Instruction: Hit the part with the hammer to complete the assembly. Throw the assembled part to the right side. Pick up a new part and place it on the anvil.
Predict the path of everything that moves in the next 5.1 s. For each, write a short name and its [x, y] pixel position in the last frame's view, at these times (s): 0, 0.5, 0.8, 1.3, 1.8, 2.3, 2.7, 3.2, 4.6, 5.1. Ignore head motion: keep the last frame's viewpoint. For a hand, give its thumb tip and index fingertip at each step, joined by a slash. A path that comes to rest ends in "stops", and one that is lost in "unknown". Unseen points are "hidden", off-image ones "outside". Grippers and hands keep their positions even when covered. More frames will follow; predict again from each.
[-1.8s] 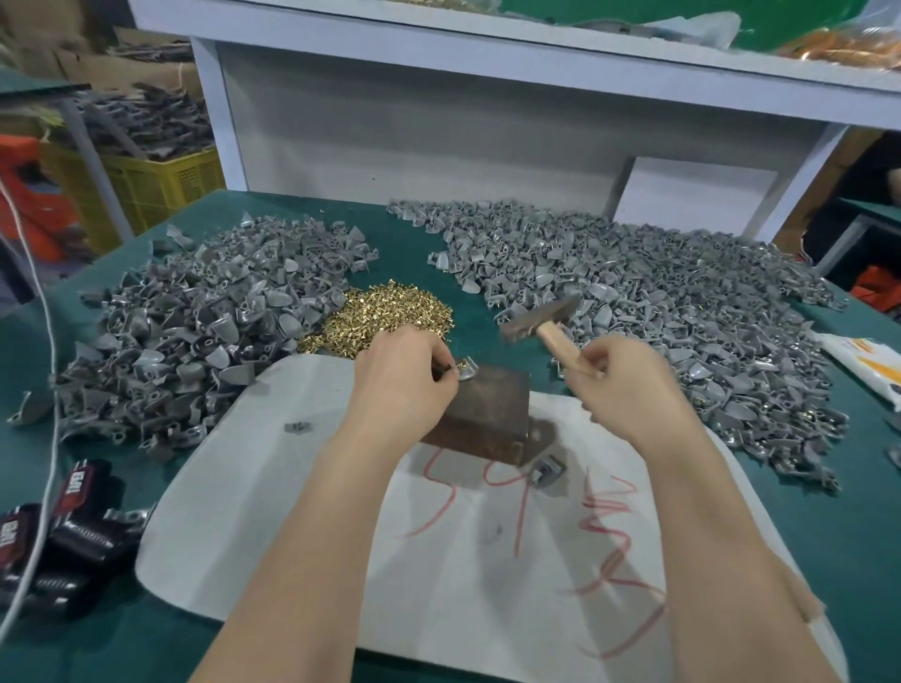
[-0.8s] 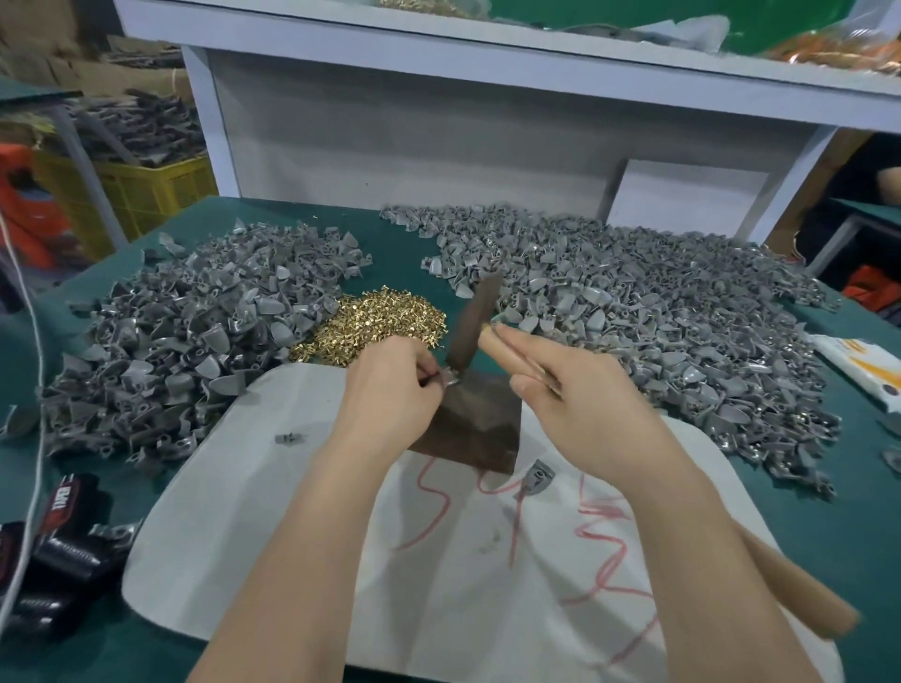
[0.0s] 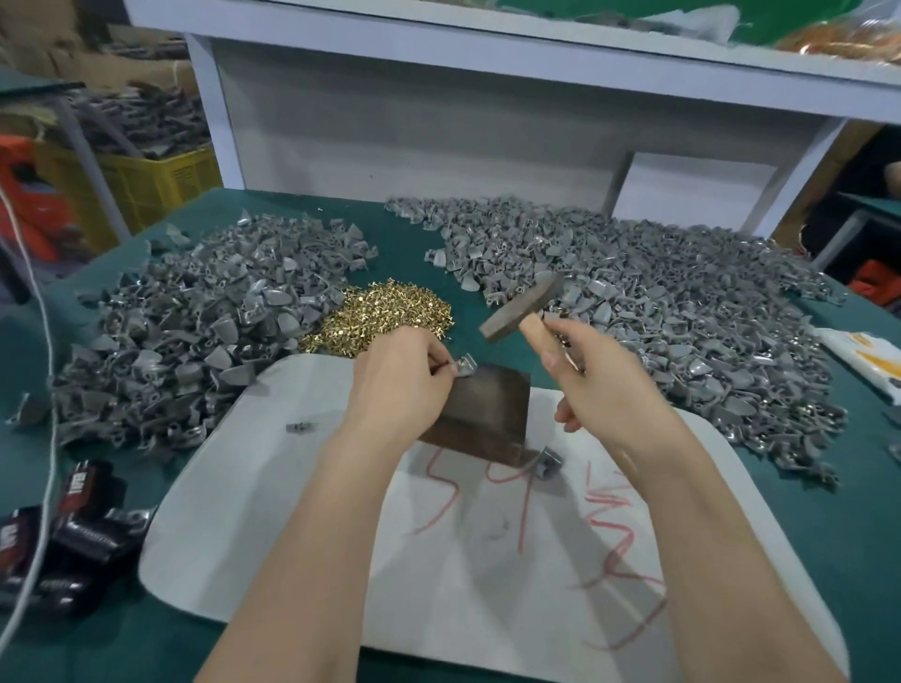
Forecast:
hammer with wooden handle: [538, 335] [550, 381] [557, 406] [557, 406] [557, 406] [557, 406] [557, 406] hidden hidden [535, 383]
small gray part: [546, 465] [546, 465] [546, 465] [538, 321] [376, 301] [369, 278] [387, 286] [457, 363] [453, 363] [461, 365]
left hand: [453, 361]/[457, 367] [481, 354]/[485, 353] [454, 321]/[446, 305] [449, 307]/[464, 309] [383, 299]/[376, 290] [367, 287]/[365, 275] [394, 296]/[385, 285] [461, 354]/[450, 349] [445, 347]/[447, 354] [452, 352]/[448, 358]
right hand: [547, 345]/[532, 321] [484, 353]/[474, 349] [551, 325]/[591, 263] [509, 325]/[501, 325] [435, 293]/[419, 270] [414, 336]/[422, 330] [431, 325]/[437, 324] [487, 334]/[487, 334] [467, 344]/[462, 337] [542, 389]/[558, 394]

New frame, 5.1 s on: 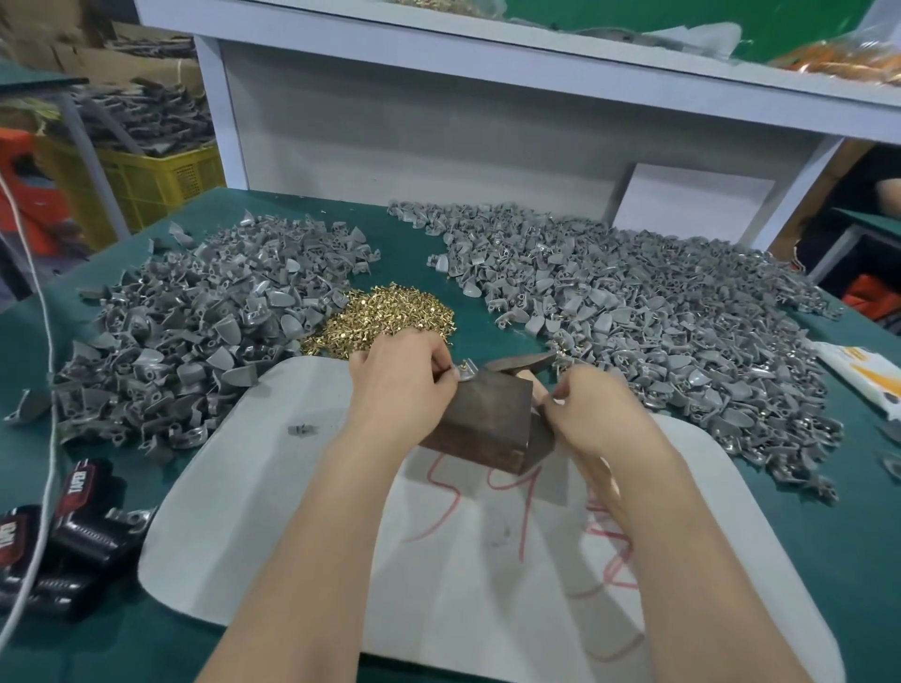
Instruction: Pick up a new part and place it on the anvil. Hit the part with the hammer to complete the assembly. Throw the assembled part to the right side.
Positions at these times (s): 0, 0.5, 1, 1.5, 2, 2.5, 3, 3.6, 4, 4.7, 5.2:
hammer with wooden handle: [538, 390] [572, 331] [512, 347] [542, 290] [530, 371] [553, 409] stops
small gray part: [465, 370] [464, 370] [459, 373] [464, 368] [464, 370] [589, 254] hidden hidden hidden hidden hidden
small gray part: hidden hidden hidden hidden hidden hidden hidden [416, 296] [417, 293] [348, 283] [466, 369]
left hand: [455, 357]/[451, 363] [457, 361]/[452, 367] [453, 367]/[453, 373] [454, 366]/[449, 370] [458, 362]/[457, 367] [407, 293]/[393, 263] [262, 304]/[240, 286] [408, 295]/[415, 286] [409, 298]/[409, 285] [332, 284]/[345, 280] [459, 354]/[460, 352]
right hand: [543, 395]/[559, 401] [582, 348]/[580, 349] [518, 361]/[500, 311] [537, 319]/[532, 259] [539, 372]/[537, 390] [554, 267]/[600, 234] [270, 317]/[269, 323] [420, 297]/[413, 301] [430, 287]/[418, 285] [392, 346]/[383, 342] [493, 327]/[494, 320]

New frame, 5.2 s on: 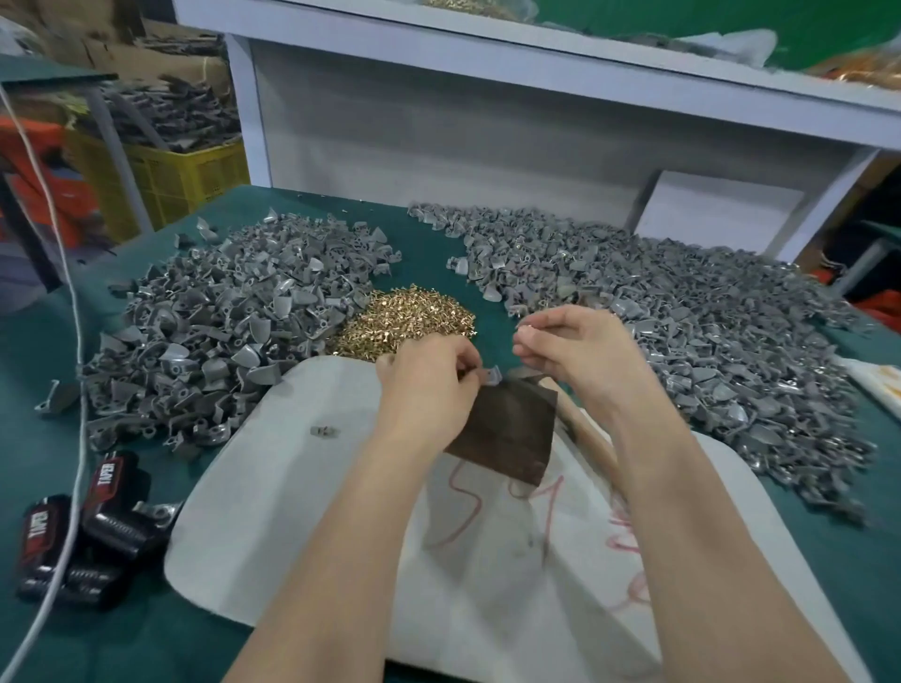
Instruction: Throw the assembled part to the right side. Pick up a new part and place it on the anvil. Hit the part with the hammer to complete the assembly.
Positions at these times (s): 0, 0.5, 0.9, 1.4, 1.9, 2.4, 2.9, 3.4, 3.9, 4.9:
hammer with wooden handle: [574, 418] [574, 418] [574, 418] [574, 418] [574, 418] [574, 418] [574, 418] [564, 403] [574, 342] [560, 326]
left hand: [483, 360]/[484, 359] [479, 362]/[483, 363] [477, 361]/[479, 361] [481, 360]/[482, 368] [482, 366]/[479, 368] [478, 365]/[482, 369] [477, 366]/[481, 369] [483, 367]/[482, 377] stops
right hand: [518, 334]/[520, 328] [496, 357]/[491, 361] [498, 356]/[492, 353] [558, 377]/[565, 378] [490, 361]/[486, 359] [495, 362]/[488, 369] [493, 361]/[494, 369] [566, 417]/[585, 419] [579, 364]/[573, 309] [563, 363]/[545, 296]

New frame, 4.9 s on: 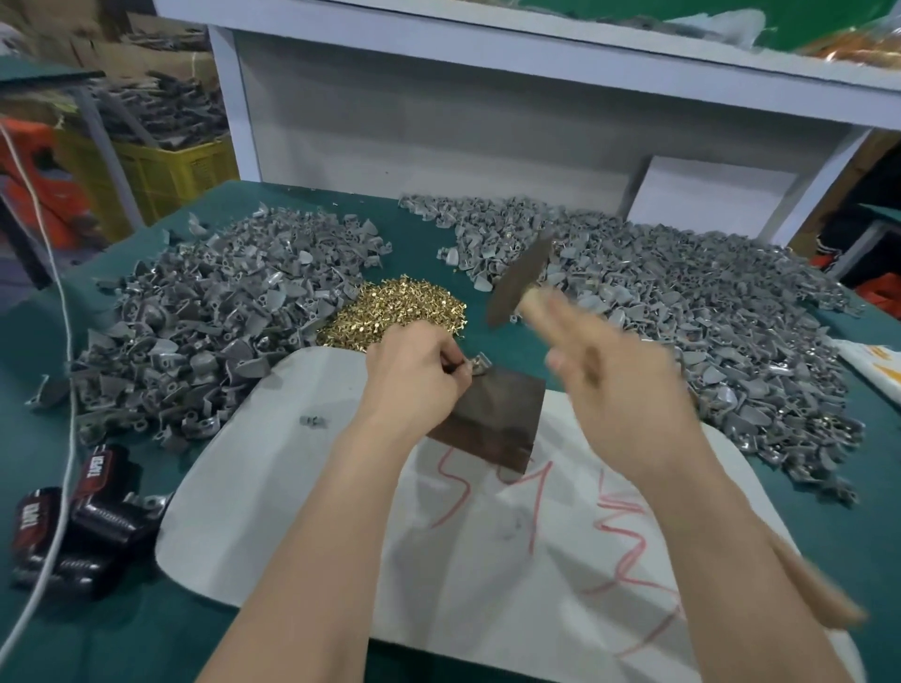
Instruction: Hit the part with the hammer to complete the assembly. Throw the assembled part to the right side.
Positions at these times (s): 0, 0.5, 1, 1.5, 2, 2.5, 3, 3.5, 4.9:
hammer with wooden handle: [538, 310] [548, 374] [548, 399] stops
small gray part: [479, 363] [480, 365] [558, 254] hidden hidden hidden hidden hidden hidden
small gray part: hidden hidden hidden hidden hidden hidden [420, 280] [399, 299] [369, 283]
left hand: [465, 363]/[466, 368] [471, 356]/[470, 360] [429, 300]/[422, 277] [280, 290]/[267, 269] [272, 289]/[248, 261] [256, 298]/[230, 280] [419, 285]/[419, 270] [391, 289]/[387, 282] [375, 282]/[375, 264]
right hand: [546, 348]/[525, 282] [553, 389]/[540, 386] [530, 253]/[553, 232] [289, 317]/[291, 330] [340, 326]/[327, 309] [311, 315]/[303, 318] [425, 291]/[419, 274] [424, 290]/[407, 271] [414, 307]/[412, 312]

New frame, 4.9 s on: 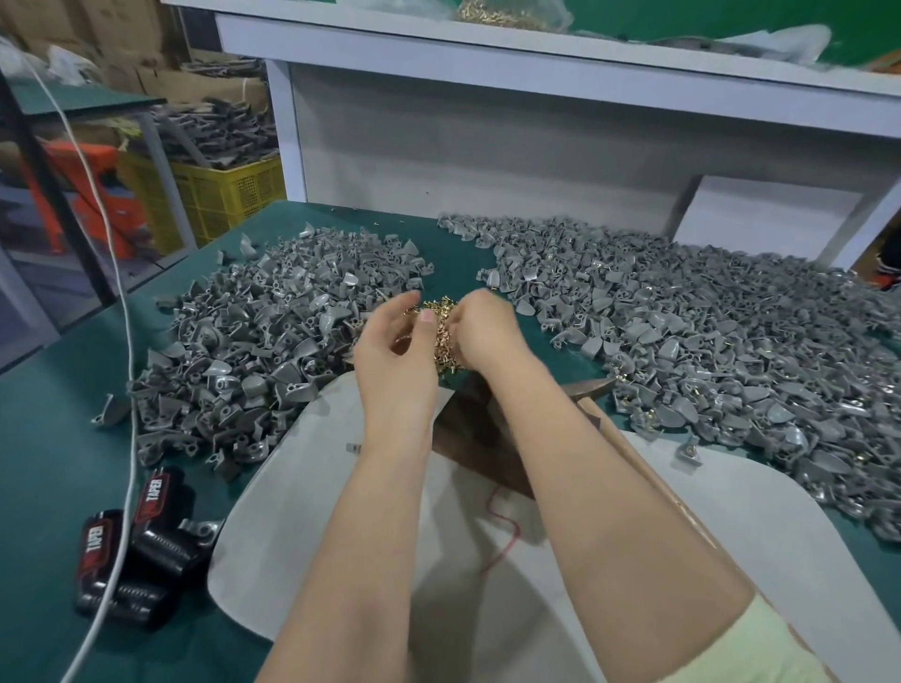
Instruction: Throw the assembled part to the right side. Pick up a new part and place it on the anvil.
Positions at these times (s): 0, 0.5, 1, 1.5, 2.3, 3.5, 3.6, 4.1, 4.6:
small gray part: [421, 310] [521, 394] stops
left hand: [426, 309]/[428, 291] [526, 397]/[542, 396] [535, 391]/[525, 388] [525, 394]/[523, 391] [520, 392]/[524, 396] [521, 389]/[519, 392] [523, 389]/[519, 390] [520, 390]/[521, 393] [520, 390]/[519, 400]
right hand: [459, 331]/[456, 335] [565, 388]/[557, 370] [557, 394]/[547, 390] [572, 384]/[561, 385] [532, 391]/[531, 396] [532, 386]/[522, 382] [532, 385]/[524, 385] [531, 386]/[527, 393] [534, 385]/[530, 393]

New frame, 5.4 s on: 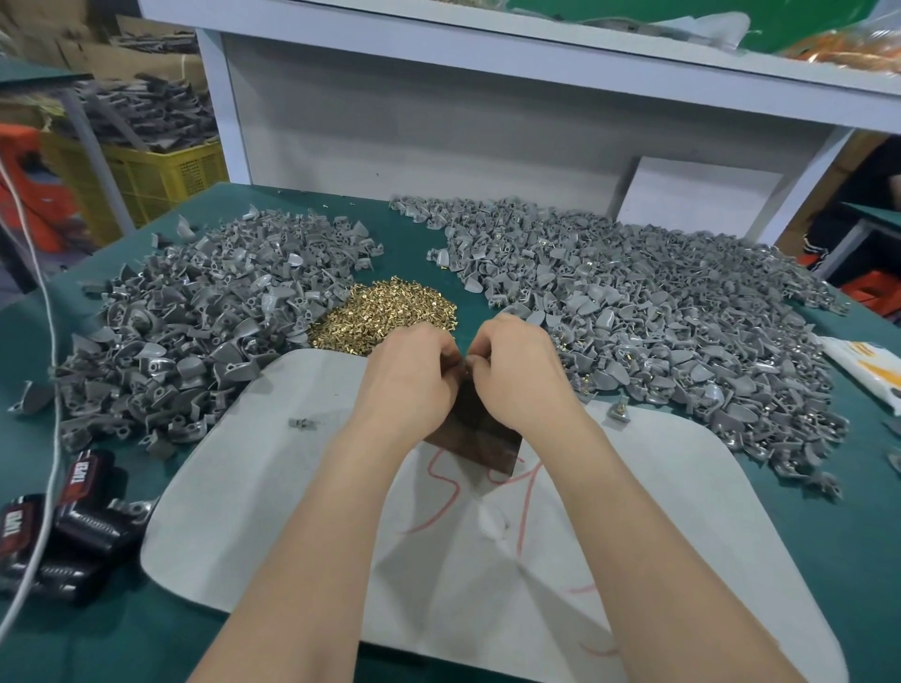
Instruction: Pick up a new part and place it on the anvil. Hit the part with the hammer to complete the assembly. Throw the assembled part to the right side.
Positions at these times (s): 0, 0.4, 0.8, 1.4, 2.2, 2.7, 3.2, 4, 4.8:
hammer with wooden handle: hidden hidden [539, 382] [526, 342] [555, 322] [554, 410] stops
small gray part: [465, 365] [465, 366] [470, 365] [463, 368] [469, 364] [484, 354] hidden hidden hidden
small gray part: hidden hidden hidden hidden hidden hidden hidden [368, 270] [340, 285]
left hand: [460, 355]/[458, 360] [461, 357]/[460, 363] [460, 359]/[459, 366] [459, 363]/[454, 370] [463, 360]/[460, 366] [467, 342]/[474, 343] [257, 304]/[237, 287] [372, 270]/[369, 258] [330, 288]/[334, 280]
right hand: [475, 350]/[472, 353] [471, 349]/[465, 354] [550, 402]/[554, 402] [533, 358]/[506, 305] [555, 337]/[548, 286] [499, 332]/[489, 323] [321, 318]/[314, 295] [371, 272]/[368, 266] [391, 339]/[391, 338]

